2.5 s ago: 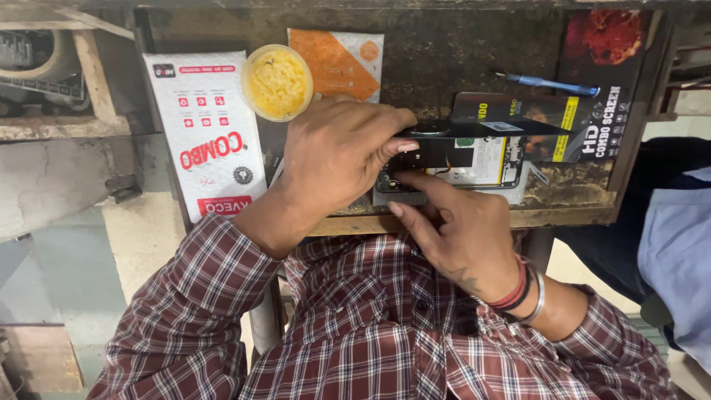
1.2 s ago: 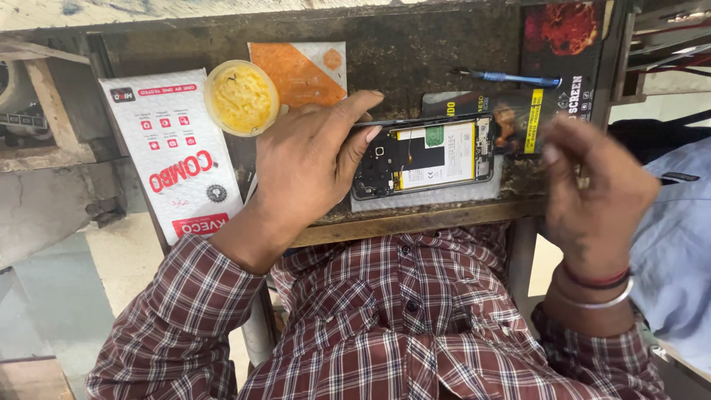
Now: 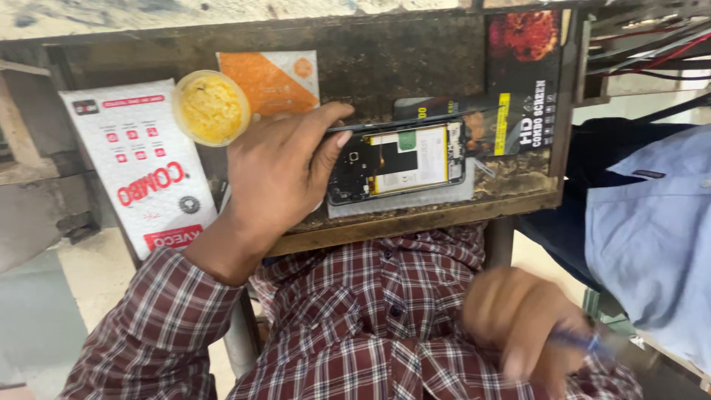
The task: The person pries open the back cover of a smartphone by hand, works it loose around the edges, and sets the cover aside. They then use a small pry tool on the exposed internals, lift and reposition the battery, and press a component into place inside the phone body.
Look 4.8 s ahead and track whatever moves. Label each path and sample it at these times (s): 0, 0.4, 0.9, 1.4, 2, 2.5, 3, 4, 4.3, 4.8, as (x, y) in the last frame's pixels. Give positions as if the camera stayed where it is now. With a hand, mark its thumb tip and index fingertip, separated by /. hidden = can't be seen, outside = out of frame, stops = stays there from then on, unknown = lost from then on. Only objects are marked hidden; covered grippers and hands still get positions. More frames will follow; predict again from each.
teal phone back cover: (398, 122) (398, 122) (399, 124) (403, 120) (395, 124) (405, 129) (413, 129) (434, 124) (437, 121) (441, 117)
blue screwdriver-like pry tool: (578, 341) hidden hidden hidden (427, 233) (386, 211) (374, 211) hidden hidden (421, 200)
left hand: (348, 134)/(343, 109) (346, 135)/(338, 110) (345, 136)/(338, 113) (345, 132)/(339, 111) (331, 144)/(324, 120) (333, 147)/(325, 125) (336, 152)/(331, 128) (341, 140)/(348, 115) (345, 142)/(351, 114) (343, 132)/(354, 104)
right hand: (562, 374)/(517, 367) outside/(526, 379) outside outside/(510, 398) (444, 240)/(439, 219) (429, 226)/(393, 206) (424, 236)/(382, 203) (419, 223)/(406, 204) (435, 213)/(408, 198) (443, 211)/(410, 190)

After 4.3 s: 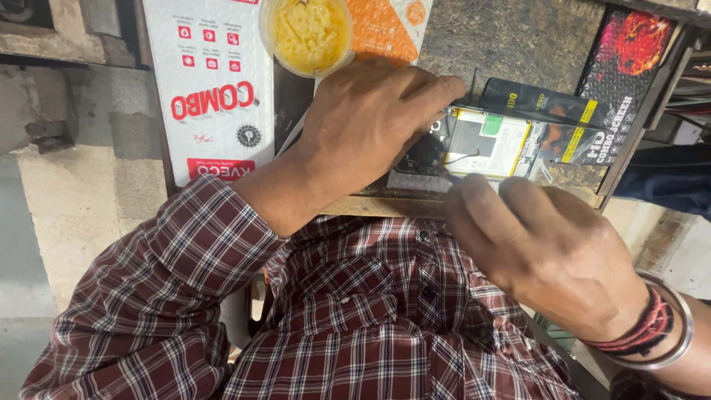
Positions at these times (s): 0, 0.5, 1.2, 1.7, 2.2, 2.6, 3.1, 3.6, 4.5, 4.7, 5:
teal phone back cover: (520, 114) (526, 112) (535, 113) (537, 113) (519, 135) (521, 142) (530, 132) (530, 132) (544, 140) (551, 137) (564, 136)
blue screwdriver-like pry tool: hidden (495, 187) (502, 184) (572, 187) outside (645, 122) (670, 102) (688, 85) outside outside outside
left hand: (435, 111)/(457, 84) (436, 100)/(465, 74) (436, 97)/(473, 74) (457, 113)/(476, 86) (480, 189)/(507, 111) (518, 111)/(541, 84) (508, 69)/(533, 55) outside (460, 196)/(533, 95) (477, 186)/(540, 75) (500, 174)/(531, 70)
right hand: (505, 203)/(482, 182) (513, 202)/(485, 175) (520, 204)/(482, 181) (568, 194)/(581, 180) (684, 102)/(707, 83) (592, 121)/(598, 102) (624, 109)/(635, 88) (643, 93)/(655, 84) (667, 94)/(690, 76) (685, 106)/outside (694, 127)/outside

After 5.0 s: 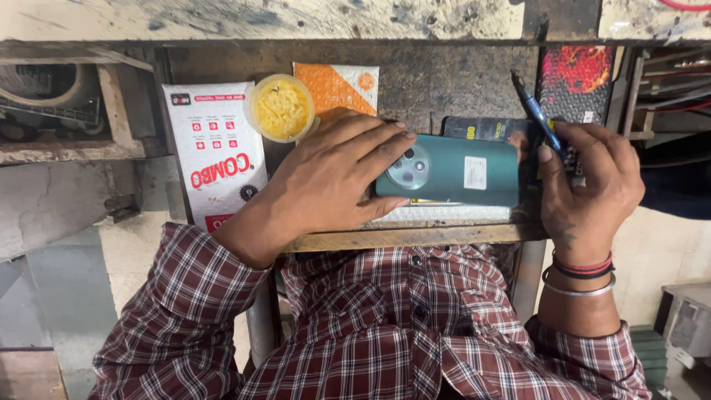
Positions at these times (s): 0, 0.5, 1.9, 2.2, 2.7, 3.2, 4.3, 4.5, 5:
teal phone back cover: (449, 170) (469, 152) (470, 144) (467, 147) (462, 145) (467, 137) (463, 141) (462, 138) (453, 140)
left hand: (401, 203)/(403, 135) (415, 176)/(416, 128) (407, 152)/(405, 123) (387, 150)/(391, 139) (394, 172)/(402, 165) (398, 178)/(418, 160) (395, 179)/(394, 161) (391, 181)/(401, 158) (397, 181)/(389, 155)
right hand: (547, 149)/(562, 135) (560, 206)/(560, 196) (451, 181)/(465, 164) (448, 179)/(462, 170) (444, 175)/(457, 163) (437, 176)/(450, 162) (430, 183)/(442, 160) stops

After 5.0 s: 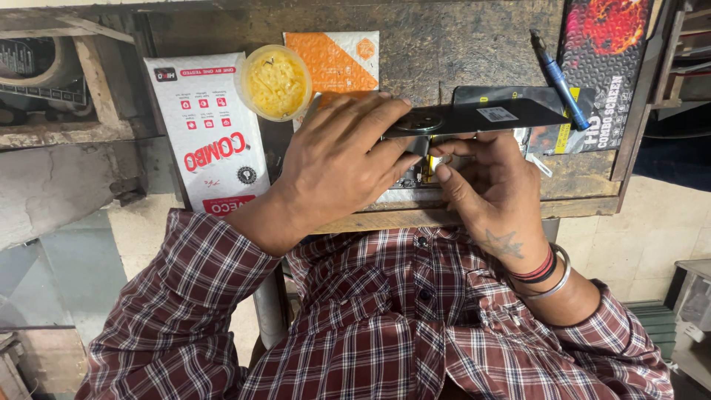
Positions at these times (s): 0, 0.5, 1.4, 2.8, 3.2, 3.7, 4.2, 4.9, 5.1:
blue screwdriver-like pry tool: (559, 82) (559, 82) (559, 82) (484, 169) (484, 162) (470, 158) (464, 154) (462, 153) hidden
left hand: (415, 161)/(406, 135) (405, 163)/(402, 137) (403, 203)/(379, 158) (406, 170)/(388, 143) (409, 170)/(391, 141) (408, 172)/(391, 140) (408, 168)/(393, 141) (407, 165)/(392, 137) (402, 163)/(391, 135)
right hand: (443, 166)/(461, 136) (445, 167)/(466, 130) (521, 162)/(531, 149) (508, 179)/(498, 162) (514, 174)/(496, 154) (518, 182)/(488, 148) (511, 170)/(485, 137) (499, 167)/(496, 158) (492, 182)/(479, 167)

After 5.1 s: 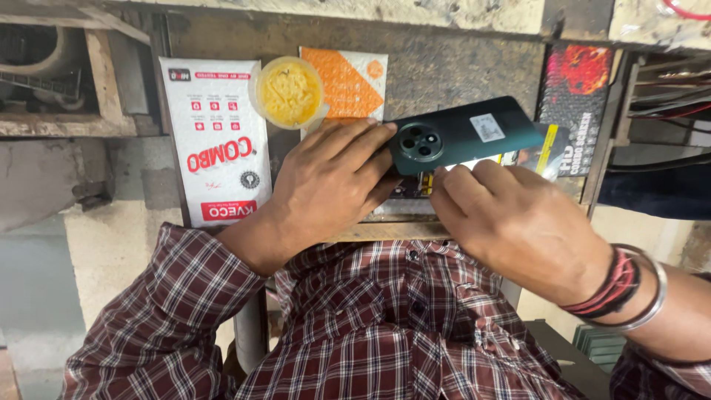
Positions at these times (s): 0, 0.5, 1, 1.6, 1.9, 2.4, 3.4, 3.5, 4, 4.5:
blue screwdriver-like pry tool: hidden hidden hidden hidden hidden hidden (476, 193) (471, 194) (468, 185) (491, 171)
left hand: (393, 184)/(384, 157) (387, 181)/(382, 149) (386, 186)/(381, 155) (391, 186)/(381, 156) (394, 186)/(382, 156) (391, 187)/(379, 158) (398, 184)/(387, 159) (396, 184)/(388, 162) (400, 189)/(391, 165) (384, 165)/(388, 156)
right hand: (480, 207)/(469, 191) (462, 199)/(462, 189) (465, 197)/(456, 183) (487, 200)/(451, 172) (486, 195)/(458, 175) (493, 192)/(459, 166) (468, 195)/(468, 177) (464, 194)/(464, 177) (457, 184)/(459, 170) (484, 172)/(492, 162)

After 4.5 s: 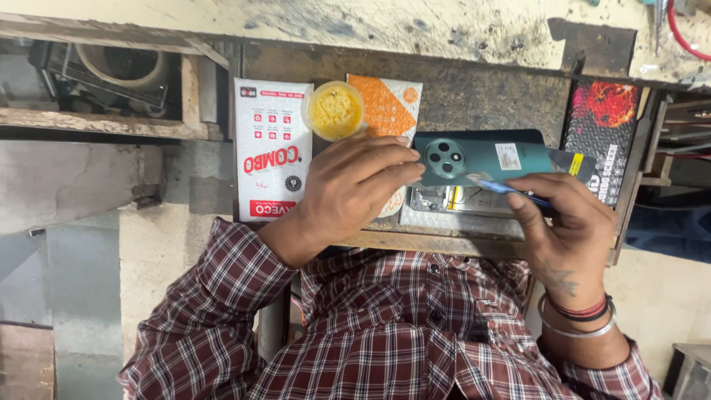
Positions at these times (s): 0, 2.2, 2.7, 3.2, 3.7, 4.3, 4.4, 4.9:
blue screwdriver-like pry tool: (513, 192) (577, 180) (571, 182) (570, 187) (578, 193) (581, 203) stops
right hand: (508, 194)/(516, 184) (571, 194)/(586, 183) (566, 196)/(580, 184) (568, 198)/(579, 186) (564, 215)/(579, 201) (471, 265)/(454, 215) (473, 268)/(454, 215) (486, 270)/(456, 215)

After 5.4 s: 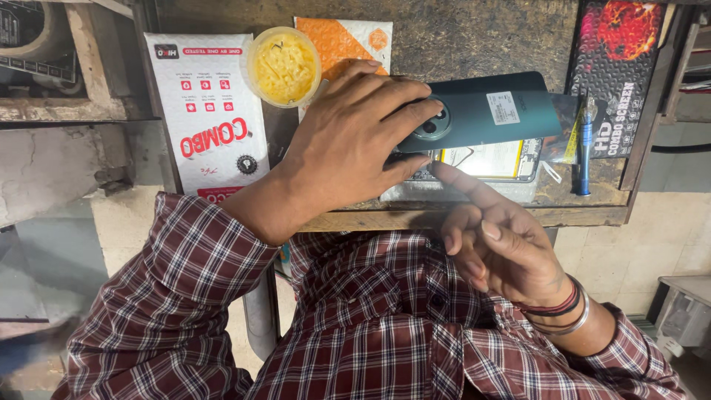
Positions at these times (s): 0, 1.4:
left hand: (422, 162)/(432, 103) (414, 183)/(423, 167)
right hand: (493, 223)/(443, 171) (460, 239)/(454, 196)

